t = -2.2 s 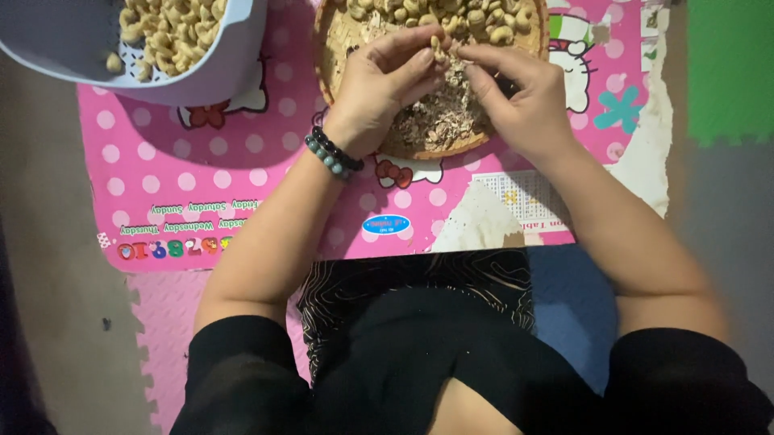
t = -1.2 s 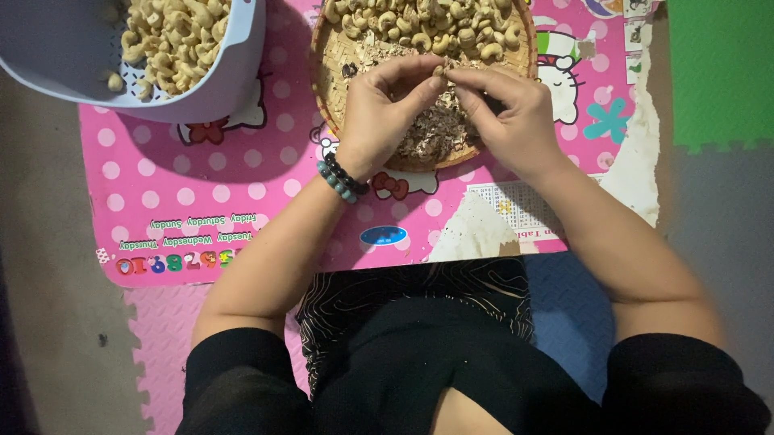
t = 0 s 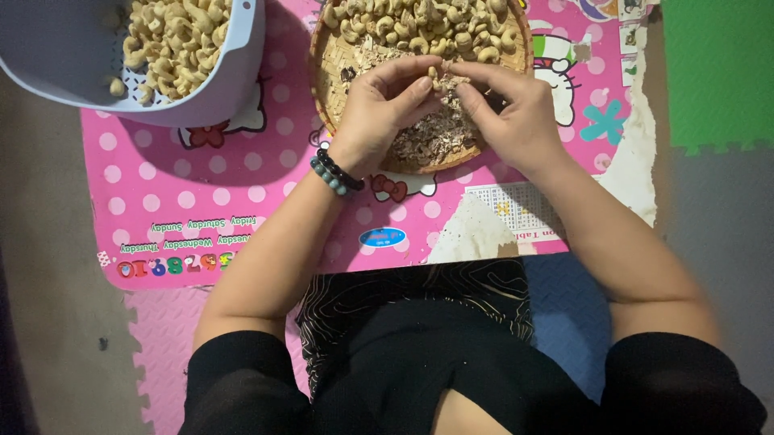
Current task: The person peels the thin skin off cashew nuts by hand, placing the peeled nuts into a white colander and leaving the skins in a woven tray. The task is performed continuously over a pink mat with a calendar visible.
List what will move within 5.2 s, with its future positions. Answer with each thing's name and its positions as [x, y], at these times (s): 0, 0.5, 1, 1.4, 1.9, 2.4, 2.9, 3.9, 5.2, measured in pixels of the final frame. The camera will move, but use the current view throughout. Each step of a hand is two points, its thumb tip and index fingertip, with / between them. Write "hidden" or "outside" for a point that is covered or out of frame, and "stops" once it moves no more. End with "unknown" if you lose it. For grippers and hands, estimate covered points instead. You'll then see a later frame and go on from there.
left hand: [431, 84]/[437, 62] [434, 86]/[435, 66] [443, 90]/[441, 69] [437, 88]/[441, 68] [437, 93]/[441, 57] stops

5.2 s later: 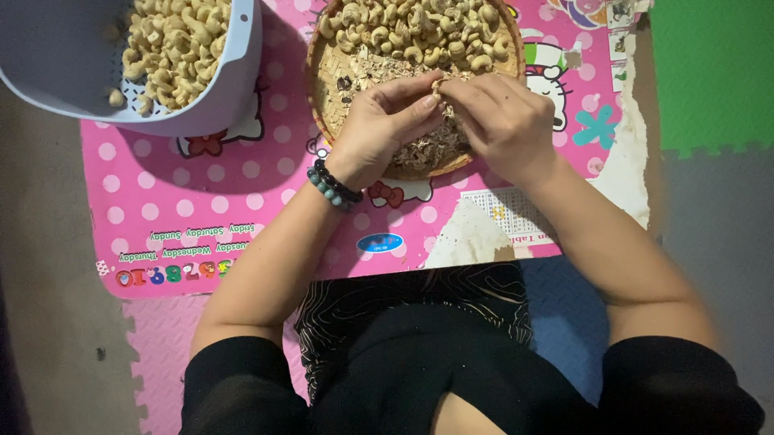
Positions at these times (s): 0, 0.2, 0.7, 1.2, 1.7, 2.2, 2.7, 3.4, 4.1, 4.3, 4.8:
small peeling blade: hidden hidden hidden hidden hidden hidden hidden [461, 71] [482, 59] stops
left hand: [433, 105]/[438, 76] [433, 103]/[436, 75] [434, 103]/[434, 73] [435, 105]/[438, 75] [437, 106]/[438, 72] [440, 108]/[440, 77] [432, 102]/[436, 69] [423, 85]/[439, 63] outside [232, 20]/outside [386, 47]/[392, 52]
right hand: [449, 92]/[441, 88] [455, 93]/[449, 81] [454, 103]/[441, 91] [456, 99]/[445, 86] [453, 99]/[449, 78] [451, 100]/[444, 87] [468, 85]/[458, 67] [469, 81]/[464, 60] [483, 65]/[476, 48] [478, 66]/[472, 47] [482, 67]/[476, 53]

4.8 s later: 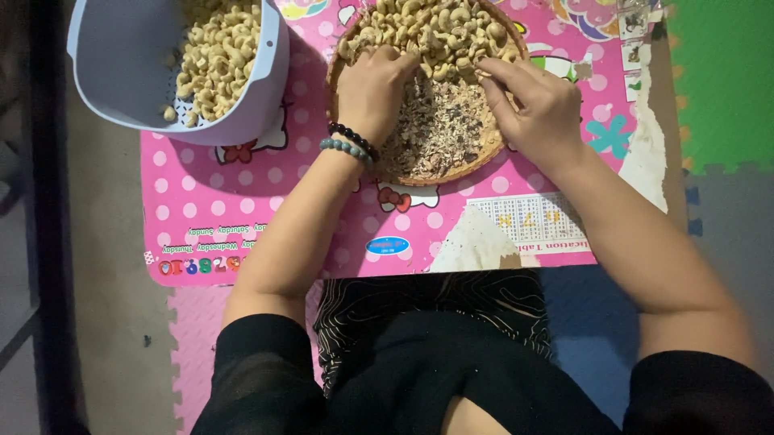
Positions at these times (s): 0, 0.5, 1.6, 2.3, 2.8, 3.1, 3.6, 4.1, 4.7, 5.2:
pale cashew nut: hidden [441, 96] [451, 105] [452, 104] [453, 101] [454, 102] [456, 106] [455, 103] hidden hidden
small peeling blade: [483, 74] [473, 95] [463, 110] [464, 109] [465, 105] [463, 106] [463, 109] [463, 106] [482, 88] [484, 88]
left hand: [402, 64]/[408, 69] [439, 104]/[443, 89] [442, 108]/[448, 109] [448, 117]/[452, 100] [447, 115]/[458, 101] [449, 116]/[459, 103] [451, 118]/[459, 106] [449, 116]/[457, 104] [273, 25]/[278, 22] [372, 82]/[383, 69]
right hand: [487, 80]/[481, 66] [478, 105]/[471, 86] [469, 113]/[461, 103] [468, 116]/[463, 106] [468, 112]/[467, 96] [468, 110]/[465, 100] [473, 113]/[464, 104] [469, 112]/[464, 98] [489, 96]/[483, 84] [490, 95]/[483, 87]

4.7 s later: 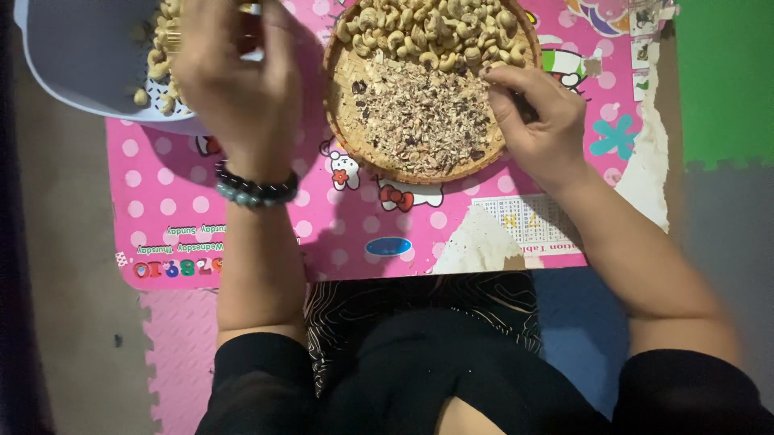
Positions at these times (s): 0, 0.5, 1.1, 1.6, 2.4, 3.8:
small peeling blade: [487, 81] [489, 82] [487, 85] [491, 88] [470, 105] [477, 102]
left hand: outside [363, 68]/[377, 55] [375, 62]/[365, 73] [400, 59]/[397, 59] [455, 111]/[452, 95] [460, 107]/[462, 89]
right hand: [494, 90]/[489, 77] [495, 89]/[489, 81] [493, 90]/[489, 82] [496, 93]/[492, 85] [474, 112]/[469, 97] [480, 105]/[470, 90]

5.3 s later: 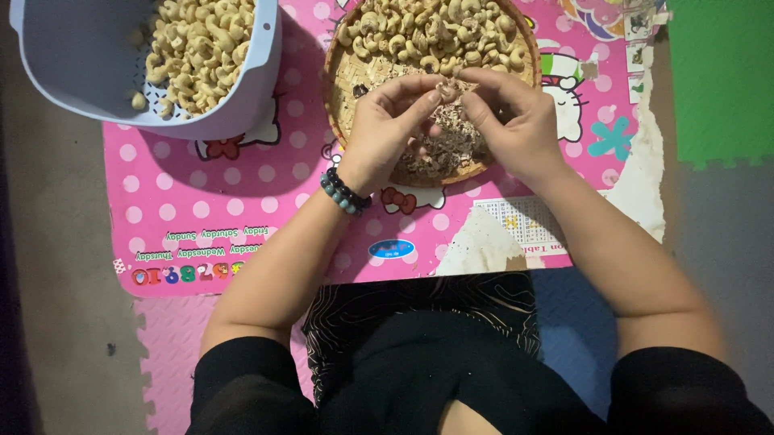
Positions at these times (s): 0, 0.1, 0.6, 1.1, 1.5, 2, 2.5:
small peeling blade: [463, 86] [461, 89] [455, 94] [453, 97] [454, 94] hidden hidden
left hand: [437, 97]/[440, 83] [437, 97]/[440, 86] [442, 100]/[445, 91] [443, 102]/[446, 97] [442, 101]/[444, 99] [365, 66]/[380, 53] [365, 57]/[380, 29]
right hand: [465, 97]/[460, 74] [460, 103]/[455, 80] [458, 104]/[453, 85] [453, 104]/[450, 90] [458, 100]/[454, 88] [465, 96]/[458, 80] [455, 113]/[442, 103]

